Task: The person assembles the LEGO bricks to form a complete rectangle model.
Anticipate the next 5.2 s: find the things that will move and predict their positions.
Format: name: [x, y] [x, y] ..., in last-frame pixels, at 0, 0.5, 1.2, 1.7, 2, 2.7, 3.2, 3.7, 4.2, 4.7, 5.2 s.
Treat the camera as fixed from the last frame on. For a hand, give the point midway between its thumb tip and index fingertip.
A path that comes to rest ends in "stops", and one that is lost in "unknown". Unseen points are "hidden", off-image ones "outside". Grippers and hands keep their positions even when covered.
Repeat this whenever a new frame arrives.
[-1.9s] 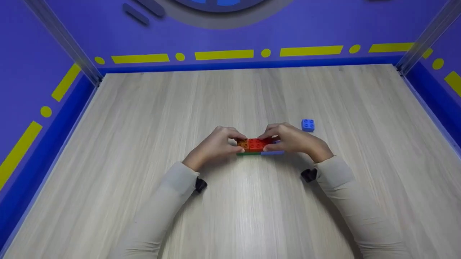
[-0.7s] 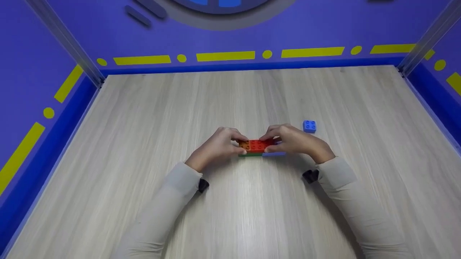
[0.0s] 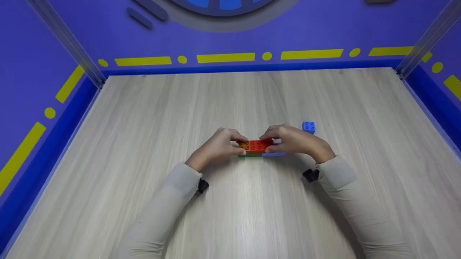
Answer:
small blue square LEGO brick: [308, 127] [308, 127] [308, 127] [308, 127] [308, 127] [308, 127] [309, 127] [308, 128] [306, 130] [303, 132] [297, 133]
right hand: [265, 149] [272, 142] [285, 134] [294, 129] [300, 128] [306, 130] [308, 131] [308, 131] [308, 133] [304, 135] [300, 136]

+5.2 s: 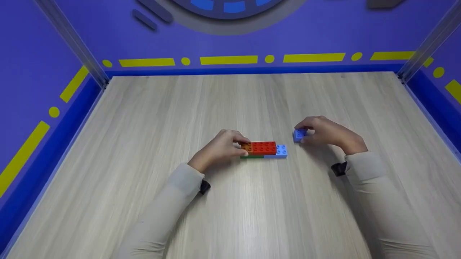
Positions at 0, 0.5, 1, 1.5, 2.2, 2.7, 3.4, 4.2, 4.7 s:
small blue square LEGO brick: [300, 135] [294, 136] [289, 138] [285, 142] [282, 145] stops
right hand: [302, 138] [295, 140] [290, 143] [286, 146] [284, 149] stops

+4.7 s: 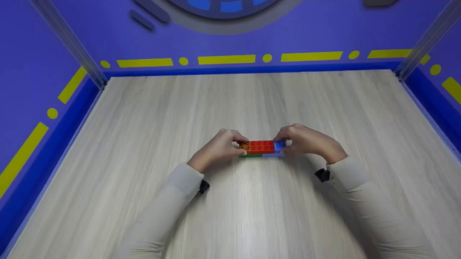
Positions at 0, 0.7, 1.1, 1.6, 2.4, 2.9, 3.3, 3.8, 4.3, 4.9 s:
small blue square LEGO brick: [279, 146] [280, 146] [280, 146] [280, 146] [277, 139] [277, 133] [276, 129] [275, 126] stops
red, orange, green and light blue LEGO assembly: [261, 149] [262, 149] [262, 149] [262, 149] [260, 144] [260, 138] [260, 133] [259, 130] stops
left hand: [250, 150] [250, 150] [250, 150] [251, 151] [249, 142] [247, 135] [245, 130] [244, 129] stops
right hand: [281, 151] [281, 150] [281, 151] [281, 150] [279, 142] [278, 135] [278, 130] [277, 127] stops

